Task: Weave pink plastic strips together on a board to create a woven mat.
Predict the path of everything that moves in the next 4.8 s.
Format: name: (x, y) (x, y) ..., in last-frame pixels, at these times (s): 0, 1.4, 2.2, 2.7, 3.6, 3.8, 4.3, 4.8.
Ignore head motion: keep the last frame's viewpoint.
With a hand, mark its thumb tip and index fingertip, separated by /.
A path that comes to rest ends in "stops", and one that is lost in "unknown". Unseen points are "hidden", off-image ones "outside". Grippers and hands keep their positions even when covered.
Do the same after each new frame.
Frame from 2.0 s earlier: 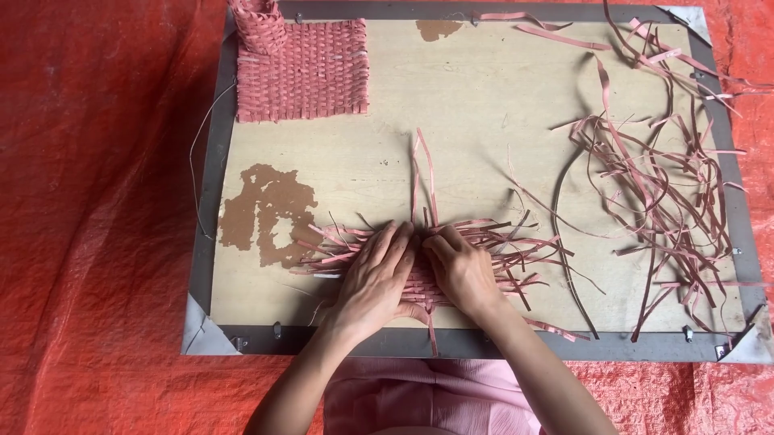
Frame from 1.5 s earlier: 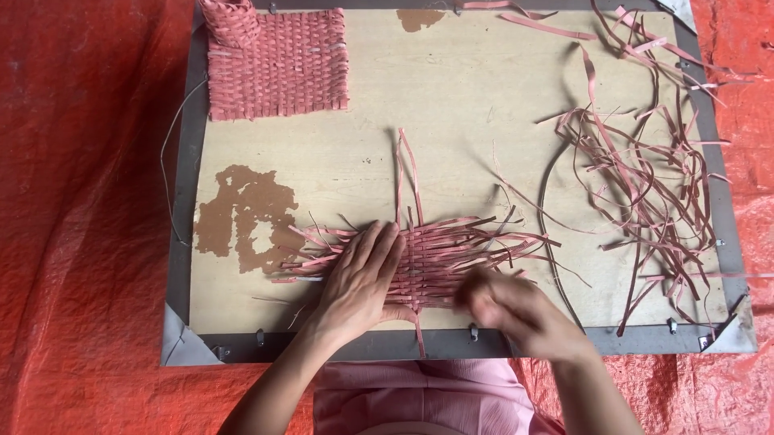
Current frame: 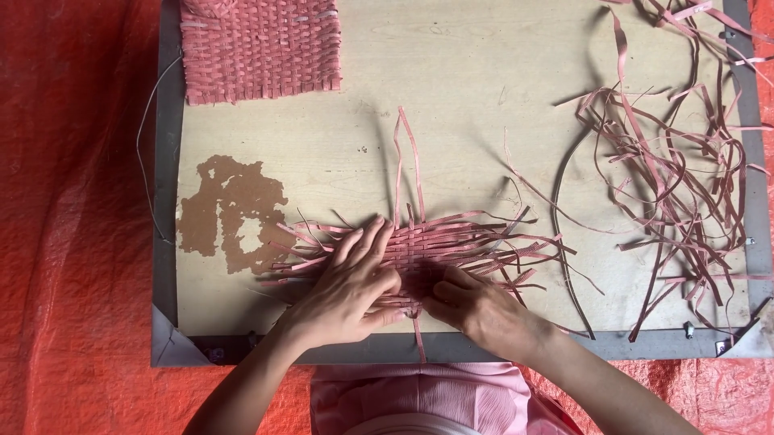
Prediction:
left hand: (405, 319)/(388, 293) (394, 313)/(397, 290) (389, 312)/(390, 283) stops
right hand: (429, 304)/(427, 307) (430, 309)/(421, 309) (432, 305)/(424, 289) (432, 305)/(421, 286) (434, 306)/(416, 282) (433, 307)/(416, 278) (431, 309)/(406, 274) (424, 304)/(394, 272)

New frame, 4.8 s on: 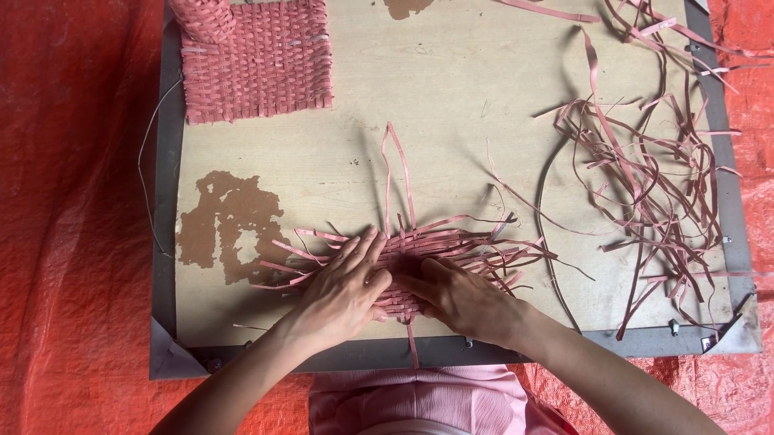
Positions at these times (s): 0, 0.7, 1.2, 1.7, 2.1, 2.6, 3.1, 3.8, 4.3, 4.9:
right hand: (415, 306)/(385, 276) (415, 304)/(399, 281) (418, 313)/(397, 279) (417, 317)/(395, 276) (422, 312)/(407, 279) (405, 315)/(392, 286) (409, 299)/(391, 267) (418, 314)/(412, 270) (421, 311)/(418, 262) (425, 307)/(427, 261)

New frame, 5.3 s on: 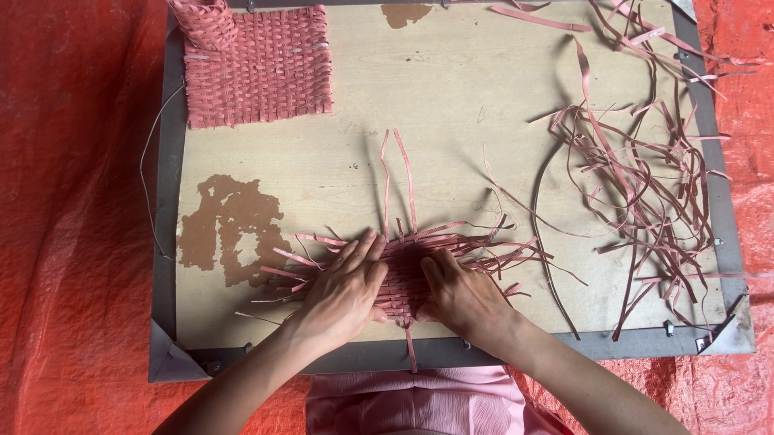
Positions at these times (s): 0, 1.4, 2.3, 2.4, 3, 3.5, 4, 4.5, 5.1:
left hand: (381, 321)/(381, 272) (382, 321)/(385, 265) (382, 320)/(386, 263) (382, 321)/(386, 264) (384, 321)/(387, 262) (383, 324)/(387, 259) (386, 326)/(388, 253) stops
right hand: (422, 314)/(428, 269) (423, 316)/(425, 260) (418, 321)/(428, 259) (417, 320)/(428, 260) (419, 328)/(426, 256) (419, 330)/(424, 256) (421, 328)/(423, 257) (419, 308)/(413, 243) (419, 314)/(415, 246)

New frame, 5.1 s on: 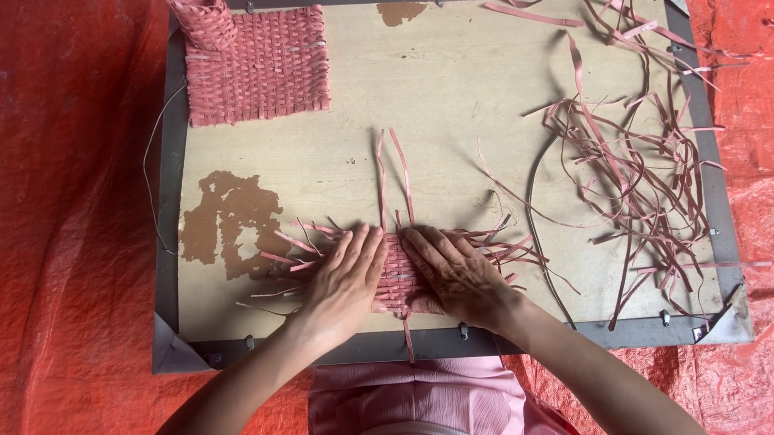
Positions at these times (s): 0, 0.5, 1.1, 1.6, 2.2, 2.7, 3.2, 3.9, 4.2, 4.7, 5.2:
partly woven pink mat: (399, 273) (400, 272) (399, 268) (399, 271) (400, 266) (402, 266) (404, 264) (402, 259) (400, 260) (401, 259) (394, 245)
left hand: (378, 313)/(381, 248) (409, 278)/(396, 233) (408, 272)/(402, 232) (410, 273)/(404, 235) (407, 273)/(405, 231) (418, 273)/(407, 228) (415, 272)/(409, 227) (409, 266)/(406, 224) (410, 266)/(406, 225) (432, 289)/(404, 223) (419, 266)/(399, 206)
right hand: (414, 311)/(408, 243) (414, 314)/(409, 245) (412, 293)/(412, 229) (415, 273)/(405, 239) (414, 270)/(409, 235) (418, 269)/(411, 232) (419, 266)/(411, 233) (445, 305)/(447, 282) (438, 314)/(431, 298) (492, 305)/(489, 290) (441, 291)/(427, 268)

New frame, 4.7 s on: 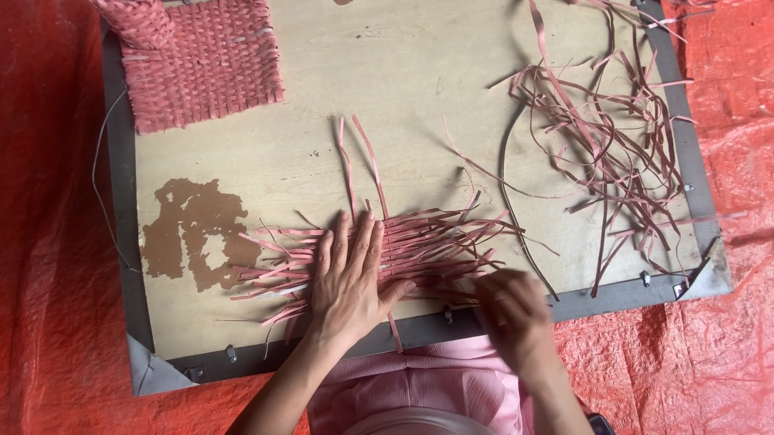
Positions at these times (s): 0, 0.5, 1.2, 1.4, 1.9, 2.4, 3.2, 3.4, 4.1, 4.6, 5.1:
partly woven pink mat: (380, 257) (371, 244) (370, 228) (371, 227) (369, 227) (369, 228) (370, 232) (369, 233) (371, 236) (374, 233) (378, 235)
long dark gray strip: (504, 196) (504, 196) (504, 196) (512, 197) (537, 167) (547, 179) (561, 178) (564, 178) (576, 134) (594, 70) (416, 171)
tangle of loose pink strips: (606, 146) (606, 146) (606, 146) (610, 152) (623, 141) (615, 135) stops
left hand: (414, 285)/(378, 221) (400, 262)/(372, 203) (406, 252)/(370, 194) (406, 252)/(371, 195) (407, 251)/(371, 194) (404, 248)/(371, 189) (407, 254)/(369, 194) (408, 254)/(369, 194) (409, 252)/(370, 192) (413, 249)/(373, 190) (416, 252)/(376, 192)
right hand: (476, 296)/(472, 281) (423, 287)/(405, 266) (531, 206)/(531, 178) (500, 216)/(501, 192) (540, 171)/(536, 162) (510, 273)/(496, 257) (558, 194)/(561, 190) (561, 195)/(563, 192) unknown

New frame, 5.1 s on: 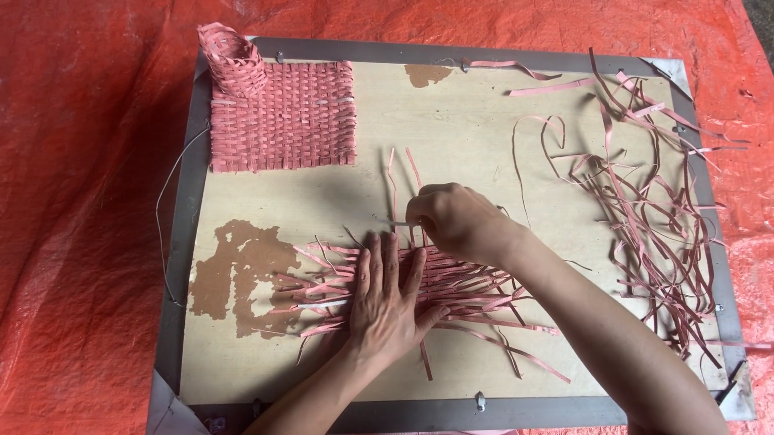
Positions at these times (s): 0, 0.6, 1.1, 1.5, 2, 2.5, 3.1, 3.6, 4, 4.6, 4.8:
long dark gray strip: (466, 233) (498, 243) (467, 229) (433, 237) (438, 238) (434, 241) (424, 235) (426, 236) (429, 234) (434, 240) (433, 239)
right hand: (430, 218)/(423, 230) (501, 239)/(503, 236) (450, 218)/(458, 234) (417, 231)/(407, 234) (447, 238)/(443, 239) (431, 220)/(429, 219) (430, 208)/(430, 214) (426, 226)/(431, 228) (424, 234)/(422, 231) (410, 227)/(418, 231) (437, 243)/(448, 247)

